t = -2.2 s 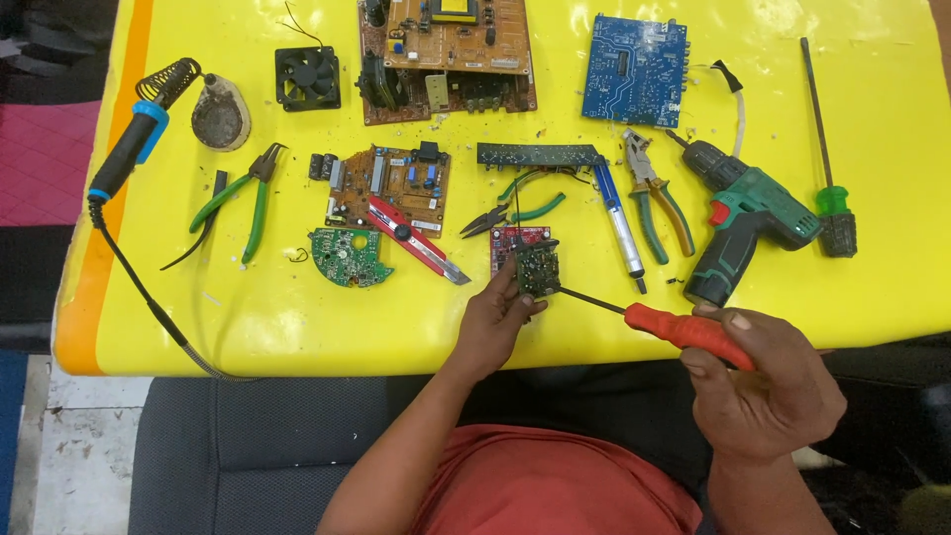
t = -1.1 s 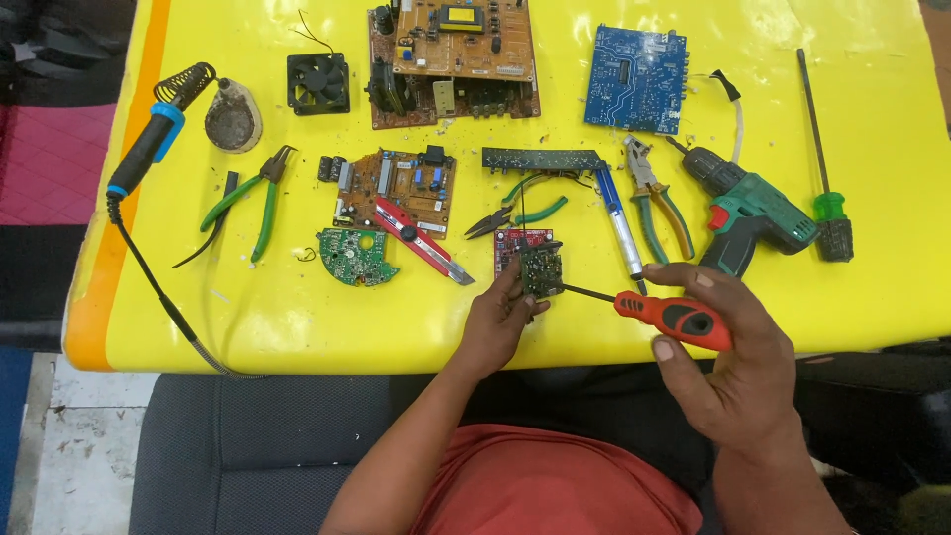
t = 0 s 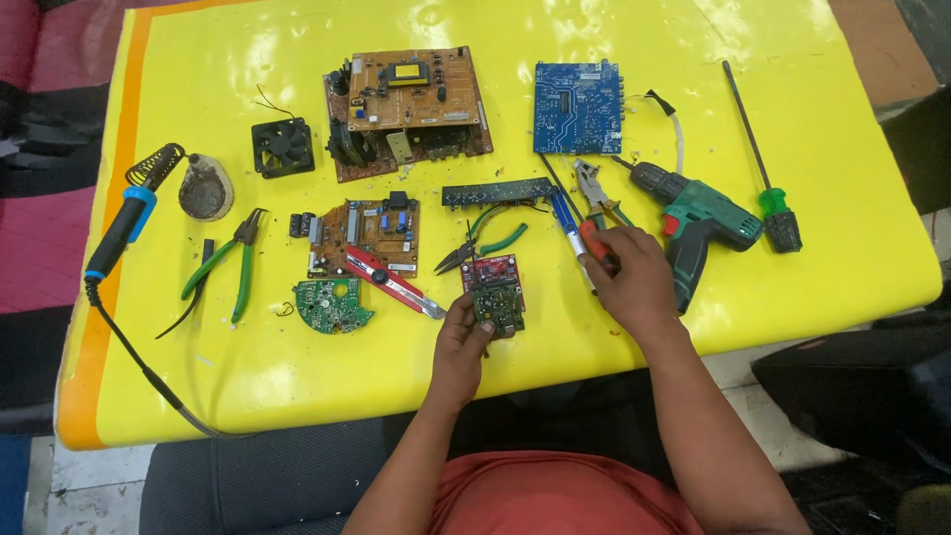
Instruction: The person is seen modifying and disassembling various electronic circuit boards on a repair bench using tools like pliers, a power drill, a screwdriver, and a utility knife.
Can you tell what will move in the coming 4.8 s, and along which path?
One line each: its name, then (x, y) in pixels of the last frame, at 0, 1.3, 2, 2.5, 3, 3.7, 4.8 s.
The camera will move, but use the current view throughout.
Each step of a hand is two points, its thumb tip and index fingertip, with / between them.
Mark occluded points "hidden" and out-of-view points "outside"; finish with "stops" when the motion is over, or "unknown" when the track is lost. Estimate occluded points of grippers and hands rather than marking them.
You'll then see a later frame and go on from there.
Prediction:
green cordless drill: (698, 213) (699, 219) (739, 244) (619, 314) (594, 321) stops
small square green circuit board with wire: (498, 306) (499, 296) (492, 288) (481, 283) stops
left hand: (488, 327)/(483, 291) (490, 322)/(485, 285) (486, 315)/(478, 280) (480, 312)/(465, 274) stops
right hand: (588, 259)/(595, 234) (692, 259)/(715, 245) (699, 309)/(714, 256) (600, 354)/(595, 291) (578, 362)/(572, 311) (579, 364)/(570, 312) (584, 353)/(571, 297)

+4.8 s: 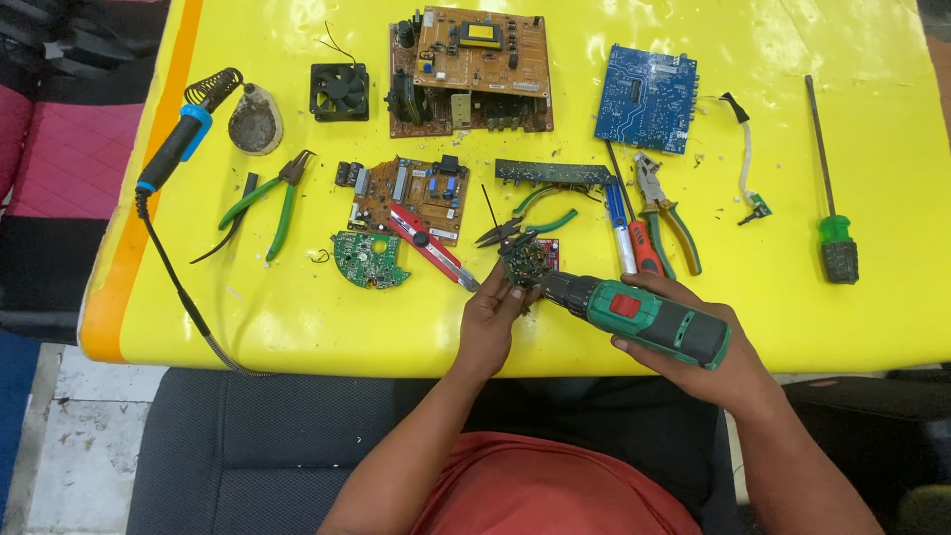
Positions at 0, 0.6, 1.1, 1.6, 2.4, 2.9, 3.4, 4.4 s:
green cordless drill: (642, 317) (638, 319) (650, 303) (652, 311) (650, 317) (651, 315) (680, 336) (656, 339)
right hand: (628, 349)/(626, 290) (633, 357)/(660, 324) (629, 353)/(643, 309) (628, 349)/(629, 290) (633, 359)/(633, 298) (623, 365)/(626, 309) (642, 371)/(645, 337) (623, 371)/(626, 334)

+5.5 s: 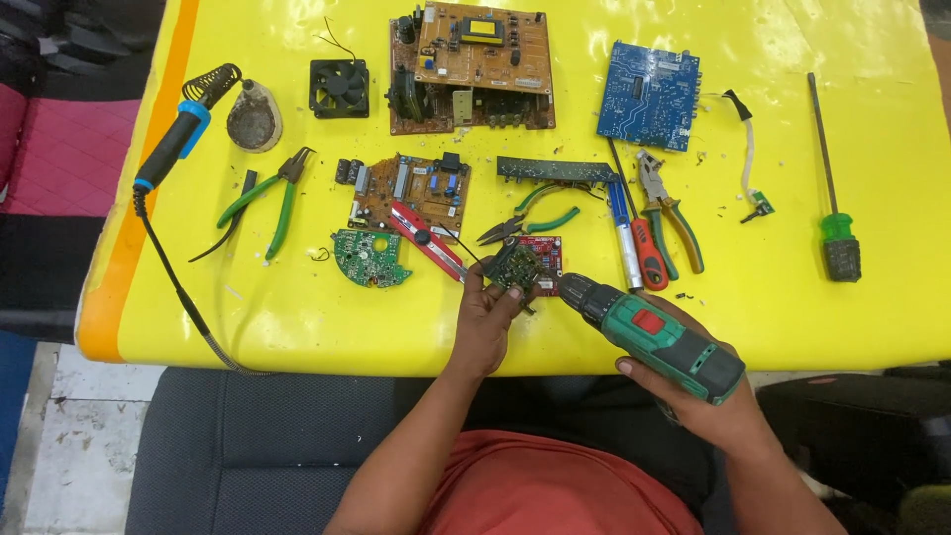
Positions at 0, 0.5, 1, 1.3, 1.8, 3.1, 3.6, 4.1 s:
green cordless drill: (657, 336) (675, 333) (793, 228) (776, 184) (747, 184) stops
small square green circuit board with wire: (513, 267) (521, 271) (525, 277) (527, 278) (534, 281) (559, 289) (558, 291) (570, 272)
red utility knife: (429, 242) (429, 242) (429, 242) (429, 242) (429, 242) (429, 242) (432, 240) (467, 243)
left hand: (516, 291)/(499, 262) (521, 296)/(508, 265) (516, 295)/(513, 267) (516, 292)/(518, 266) (526, 298)/(516, 258) (541, 312)/(542, 252) (437, 275)/(460, 251) (472, 268)/(497, 253)
right hand: (628, 370)/(628, 321) (640, 366)/(648, 316) (742, 260)/(803, 190) (764, 217)/(769, 145) (773, 211)/(734, 146) (590, 289)/(579, 266) (552, 328)/(554, 263) (559, 296)/(584, 242)

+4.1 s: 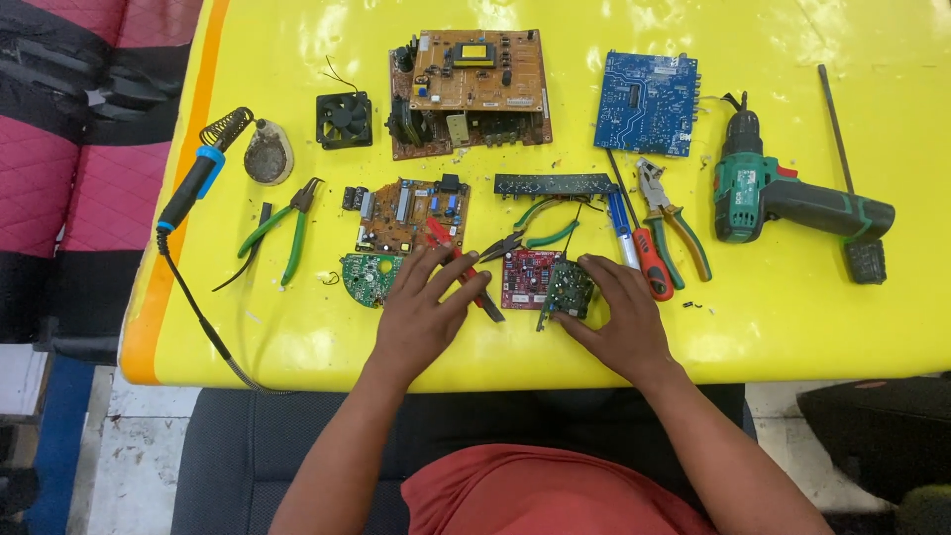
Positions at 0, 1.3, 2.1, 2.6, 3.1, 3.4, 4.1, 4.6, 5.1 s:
small square green circuit board with wire: (569, 290) (530, 235) (509, 270) (513, 284) (515, 273) (515, 277) (523, 280) (526, 266) (534, 277)
red utility knife: (462, 267) (669, 265) (652, 295) (665, 297) (631, 262) (712, 269) (680, 283) (618, 271) (604, 303)
left hand: (470, 290)/(492, 275) (517, 260)/(518, 238) (512, 299)/(493, 255) (485, 280)/(504, 256) (489, 280)/(502, 241) (482, 282)/(505, 247) (496, 293)/(513, 251) (512, 288)/(501, 245) (516, 291)/(514, 244)
right hand: (560, 314)/(582, 259) (623, 307)/(625, 277) (706, 290)/(688, 274) (722, 263)/(667, 271) (646, 290)/(618, 285) (751, 277)/(721, 235) (652, 296)/(655, 266) (566, 280)/(577, 247) (550, 304)/(557, 278)

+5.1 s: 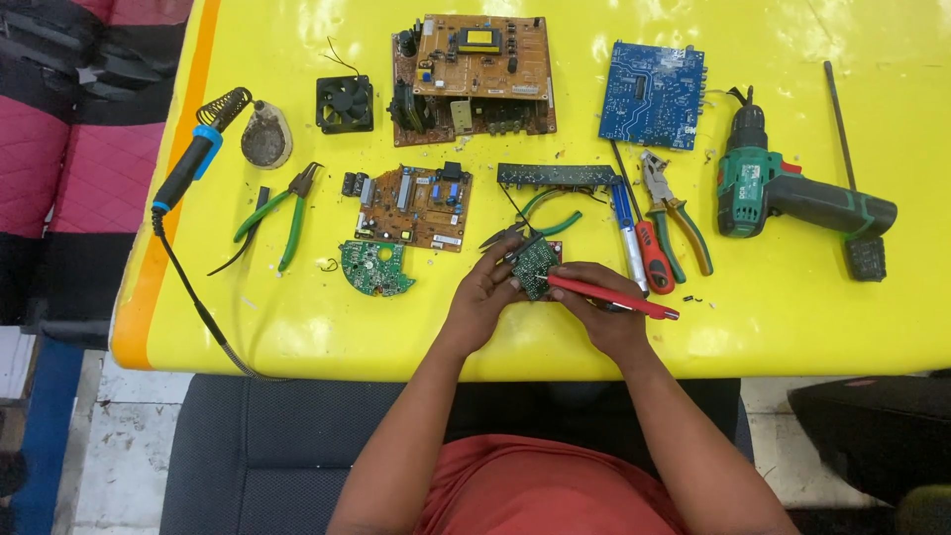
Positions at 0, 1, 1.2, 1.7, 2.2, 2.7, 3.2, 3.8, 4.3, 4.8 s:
right hand: (551, 295)/(558, 269) (550, 286)/(559, 266) (550, 282)/(560, 262) (542, 290)/(551, 272) (550, 284)/(557, 265) (553, 282)/(560, 262) (562, 280)/(569, 259) (554, 281)/(561, 258) (555, 280)/(562, 257) (562, 277)/(568, 257)

